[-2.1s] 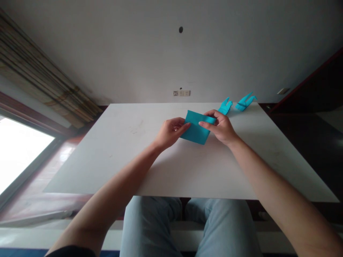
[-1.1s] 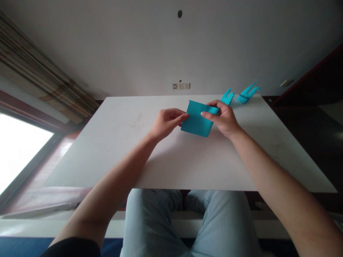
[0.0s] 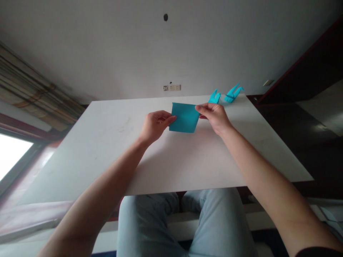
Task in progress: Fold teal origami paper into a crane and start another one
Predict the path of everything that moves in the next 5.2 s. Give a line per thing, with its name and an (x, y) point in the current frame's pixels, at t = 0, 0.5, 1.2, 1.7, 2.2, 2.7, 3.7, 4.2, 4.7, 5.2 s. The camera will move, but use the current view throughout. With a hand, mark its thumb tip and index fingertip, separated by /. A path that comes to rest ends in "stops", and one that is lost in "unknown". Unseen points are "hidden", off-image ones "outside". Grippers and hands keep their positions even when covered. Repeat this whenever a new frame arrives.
folded teal origami paper sheet: (184, 118) (185, 118) (186, 117) (185, 116) (182, 114) (177, 107) (181, 110) (178, 106) (174, 103) (178, 107)
left hand: (178, 117)/(171, 122) (179, 118)/(172, 123) (181, 117)/(172, 122) (180, 114)/(171, 120) (178, 112)/(168, 118) (174, 109)/(165, 116) (174, 108)/(165, 115) (173, 107)/(163, 114) (170, 103)/(160, 112) (172, 107)/(164, 114)
right hand: (193, 106)/(196, 110) (193, 106)/(196, 111) (189, 112)/(196, 118) (193, 109)/(197, 115) (191, 112)/(197, 115) (196, 109)/(198, 112) (189, 118)/(195, 117) (190, 117)/(195, 118) (190, 116)/(195, 117) (187, 122)/(194, 122)

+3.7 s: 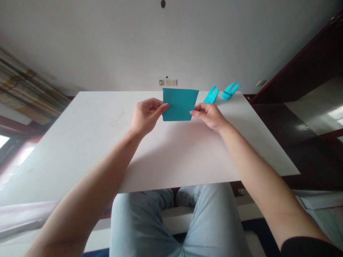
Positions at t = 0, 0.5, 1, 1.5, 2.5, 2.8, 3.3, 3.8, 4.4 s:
folded teal origami paper sheet: (180, 105) (177, 101) (172, 97) (177, 102) (178, 103) (179, 104) (183, 112) (183, 116) (180, 114)
left hand: (173, 102)/(162, 110) (171, 101)/(160, 108) (168, 97)/(157, 107) (171, 101)/(161, 108) (170, 101)/(160, 110) (172, 102)/(162, 111) (177, 109)/(166, 116) (177, 112)/(166, 119) (175, 113)/(165, 118)
right hand: (187, 113)/(192, 113) (188, 113)/(193, 114) (188, 112)/(193, 113) (185, 118)/(191, 118) (189, 113)/(195, 125) (191, 109)/(196, 118) (191, 109)/(199, 117) (197, 103)/(203, 113) (199, 102)/(203, 104)

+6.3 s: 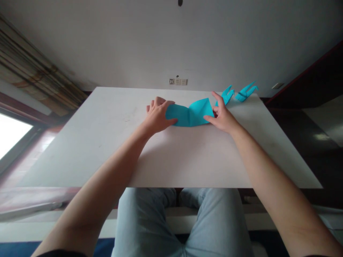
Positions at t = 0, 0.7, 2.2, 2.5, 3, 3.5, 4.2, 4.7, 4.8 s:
folded teal origami paper sheet: (189, 116) (190, 122) (193, 133) (194, 134) (196, 136) stops
left hand: (173, 120)/(173, 104) (189, 129)/(193, 126) (191, 142)/(193, 129) (197, 139)/(189, 137) (199, 143)/(188, 141) (197, 144)/(181, 145) (196, 141)/(182, 145) (197, 144)/(184, 145) (197, 145)/(184, 145)
right hand: (202, 118)/(205, 95) (207, 128)/(205, 126) (193, 130)/(200, 129) (190, 129)/(199, 128) (196, 128)/(203, 128) (195, 128)/(200, 128) (194, 127)/(198, 127) (191, 125)/(198, 126) (191, 125)/(197, 126)

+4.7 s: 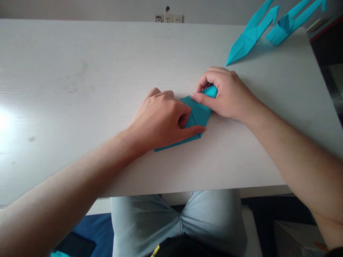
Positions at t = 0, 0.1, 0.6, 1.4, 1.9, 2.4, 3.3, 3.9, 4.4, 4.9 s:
folded teal origami paper sheet: (192, 116) (193, 116) (193, 117) (193, 116) (193, 116) (193, 117) (194, 111) (193, 108) (191, 108) (190, 107)
left hand: (196, 126)/(176, 128) (196, 126)/(176, 127) (197, 128)/(176, 129) (198, 124)/(177, 128) (198, 128)/(177, 128) (198, 128)/(176, 129) (191, 122)/(188, 119) (190, 126)/(186, 119) (185, 121)/(184, 118) (190, 115)/(184, 117)
right hand: (188, 95)/(198, 96) (186, 94)/(197, 96) (189, 96)/(196, 96) (186, 97)/(193, 97) (183, 97)/(191, 96) (190, 95)/(196, 96) (218, 127)/(214, 129) (203, 104)/(213, 104) (192, 97)/(207, 98) (193, 96)/(207, 95)

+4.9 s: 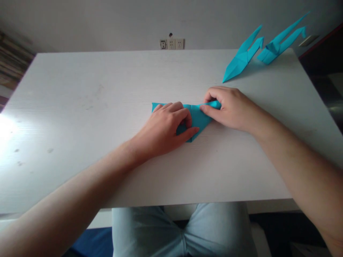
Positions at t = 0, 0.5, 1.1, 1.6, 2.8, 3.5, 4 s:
left hand: (192, 127)/(186, 129) (191, 129)/(190, 118) (191, 131)/(198, 113) (195, 134)/(199, 112) stops
right hand: (194, 110)/(207, 109) (194, 109)/(205, 109) (196, 111)/(200, 108) (198, 109)/(205, 107) (205, 128)/(194, 119) (218, 141)/(204, 122) (214, 139)/(206, 117)

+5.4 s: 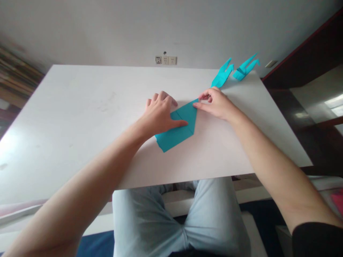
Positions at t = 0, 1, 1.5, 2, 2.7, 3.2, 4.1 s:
folded teal origami paper sheet: (178, 126) (191, 123) (184, 128) (187, 126) (192, 127) (194, 127) (191, 130)
left hand: (181, 121)/(175, 106) (188, 130)/(190, 128) (175, 116)/(167, 101) (173, 113)/(172, 110) (184, 126)/(193, 115) (186, 128)/(194, 123) (186, 123)/(189, 119)
right hand: (192, 106)/(199, 98) (199, 95)/(199, 94) (190, 122)/(194, 114) (190, 118)/(191, 114) (191, 116)/(187, 107) (191, 117)/(189, 110) (191, 118)/(198, 116)

